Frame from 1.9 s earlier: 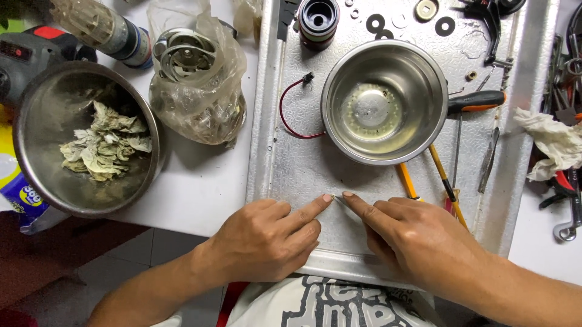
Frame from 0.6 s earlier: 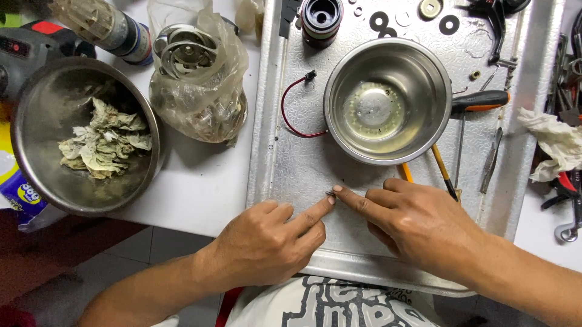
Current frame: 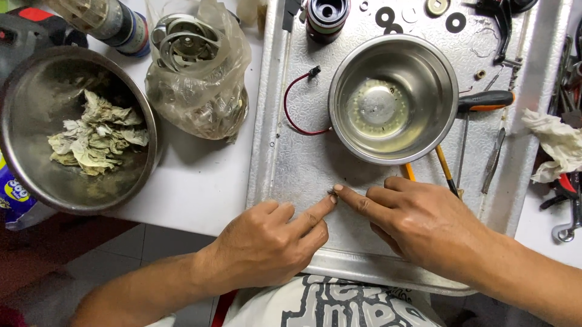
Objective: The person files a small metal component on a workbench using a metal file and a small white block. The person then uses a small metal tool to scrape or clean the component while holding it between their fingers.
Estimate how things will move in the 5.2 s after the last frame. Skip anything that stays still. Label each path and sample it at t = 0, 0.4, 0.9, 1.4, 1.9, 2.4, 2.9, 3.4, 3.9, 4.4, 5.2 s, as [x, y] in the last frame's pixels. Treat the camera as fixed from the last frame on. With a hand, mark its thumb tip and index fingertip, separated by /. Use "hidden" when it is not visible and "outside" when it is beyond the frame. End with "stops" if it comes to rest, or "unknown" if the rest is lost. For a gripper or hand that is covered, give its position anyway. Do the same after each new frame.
snap-off utility knife blade: [336, 193] [335, 194] [334, 194] [350, 197] [348, 197] [349, 191] [345, 194] [336, 189] [335, 188] [333, 188] [355, 191]
left hand: [308, 232]/[306, 232] [304, 232]/[305, 233] [306, 236]/[311, 228] [326, 242]/[305, 243] [329, 253]/[331, 233] [327, 241]/[320, 230] [320, 227]/[317, 224] [317, 227]/[312, 226] [318, 235]/[306, 227] [318, 238]/[310, 223] [317, 246]/[314, 226]
right hand: [369, 215]/[337, 188] [365, 218]/[337, 187] [372, 239]/[338, 187] [379, 231]/[354, 190] [377, 233]/[350, 191] [376, 220]/[350, 184] [368, 216]/[344, 182] [363, 215]/[340, 184] [370, 218]/[341, 183] [369, 219]/[340, 184] [375, 220]/[353, 182]

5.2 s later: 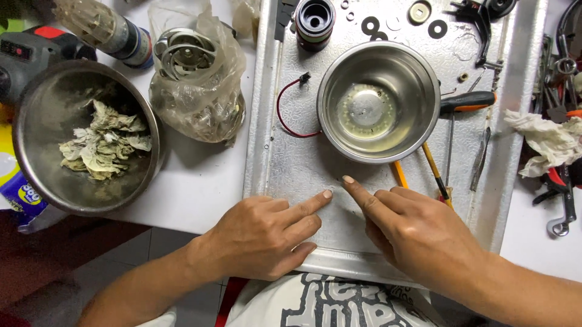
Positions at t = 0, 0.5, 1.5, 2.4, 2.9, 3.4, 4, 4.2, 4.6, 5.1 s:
tiny round metal bearing: [330, 190] [334, 190] [331, 190] [333, 194] [333, 194] [337, 196] [341, 197] [343, 197] [337, 199] [343, 196]
snap-off utility knife blade: [347, 190] [346, 198] [338, 190] [350, 200] [344, 201] [349, 198] stops
left hand: [311, 243]/[308, 224] [323, 255]/[333, 198] [312, 225]/[323, 213] [319, 228]/[323, 216] [319, 232]/[323, 220] [321, 234]/[327, 218] [312, 229]/[332, 222] [318, 229]/[338, 221] [333, 242]/[341, 227] [334, 239]/[345, 225]
right hand: [367, 218]/[345, 181] [367, 230]/[346, 191] [365, 220]/[340, 185] [377, 231]/[352, 196] [373, 230]/[341, 193] [377, 230]/[350, 192] [376, 236]/[350, 200] [375, 235]/[351, 199] [377, 233]/[348, 199] [377, 234]/[353, 196]

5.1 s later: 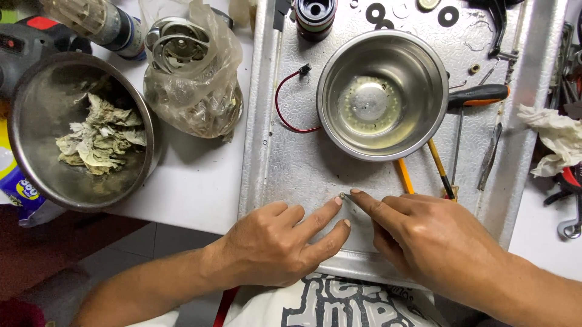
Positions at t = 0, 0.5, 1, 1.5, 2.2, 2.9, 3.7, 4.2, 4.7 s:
left hand: [332, 240]/[343, 226] [322, 239]/[331, 228] [324, 239]/[328, 234] [321, 237]/[330, 230] [318, 239]/[332, 227] [327, 251]/[331, 228] [327, 257]/[328, 227] [334, 257]/[333, 236] [346, 258]/[345, 232]

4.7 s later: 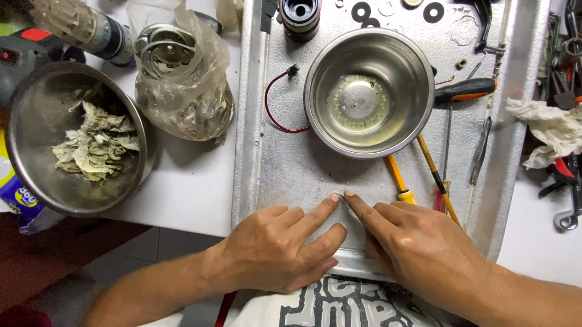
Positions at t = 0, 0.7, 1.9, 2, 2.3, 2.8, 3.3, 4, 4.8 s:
snap-off utility knife blade: [347, 204] [342, 198] [337, 194] [338, 194] [336, 193] [346, 200] [343, 202] [339, 196] [347, 198]
left hand: [337, 256]/[336, 230] [326, 240]/[330, 223] [319, 251]/[323, 220] [319, 251]/[323, 220] [318, 249]/[323, 221] [334, 256]/[329, 233] [329, 253]/[328, 232] [324, 259]/[322, 229] [328, 253]/[322, 231]

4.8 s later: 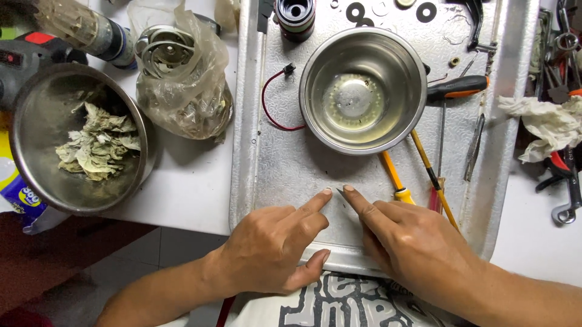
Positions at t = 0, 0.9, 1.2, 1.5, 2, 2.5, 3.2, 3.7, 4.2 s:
left hand: [324, 249]/[318, 226] [309, 223]/[322, 202] [310, 227]/[324, 206] [322, 231]/[328, 224] [327, 244]/[335, 237] [329, 259]/[335, 236] [324, 256]/[329, 237] [319, 233]/[329, 208] [330, 194]/[320, 193]
right hand: [362, 233]/[346, 190] [357, 228]/[342, 186] [356, 228]/[340, 187] [354, 228]/[341, 187] [351, 232]/[341, 188] [357, 231]/[340, 189] [354, 228]/[342, 186] [361, 224]/[350, 184] [365, 220]/[353, 178]

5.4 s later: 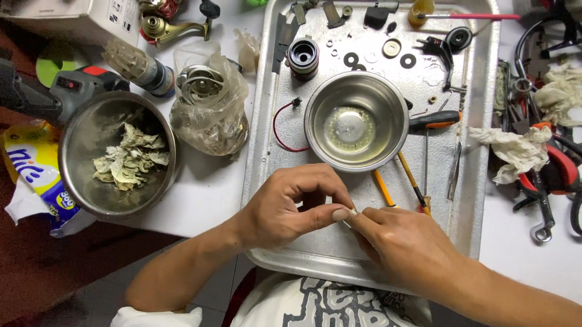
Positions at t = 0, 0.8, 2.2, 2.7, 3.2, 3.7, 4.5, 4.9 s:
tiny round metal bearing: [353, 213] [379, 209] [375, 206] [373, 211] [373, 211] [371, 209] [372, 205] [367, 199]
snap-off utility knife blade: [349, 225] [366, 224] stops
left hand: [347, 212]/[350, 209] [371, 209]/[374, 206] [370, 211]/[372, 198] [372, 213]/[375, 206] [370, 216]/[372, 205] [370, 213]/[368, 199] [372, 211]/[372, 192] [358, 203]/[366, 190]
right hand: [359, 237]/[349, 219] [380, 218]/[391, 202] [382, 213]/[385, 201] [384, 214]/[380, 209] [376, 214]/[383, 204] [379, 218]/[377, 203] [383, 212]/[378, 200] [383, 213]/[375, 196]

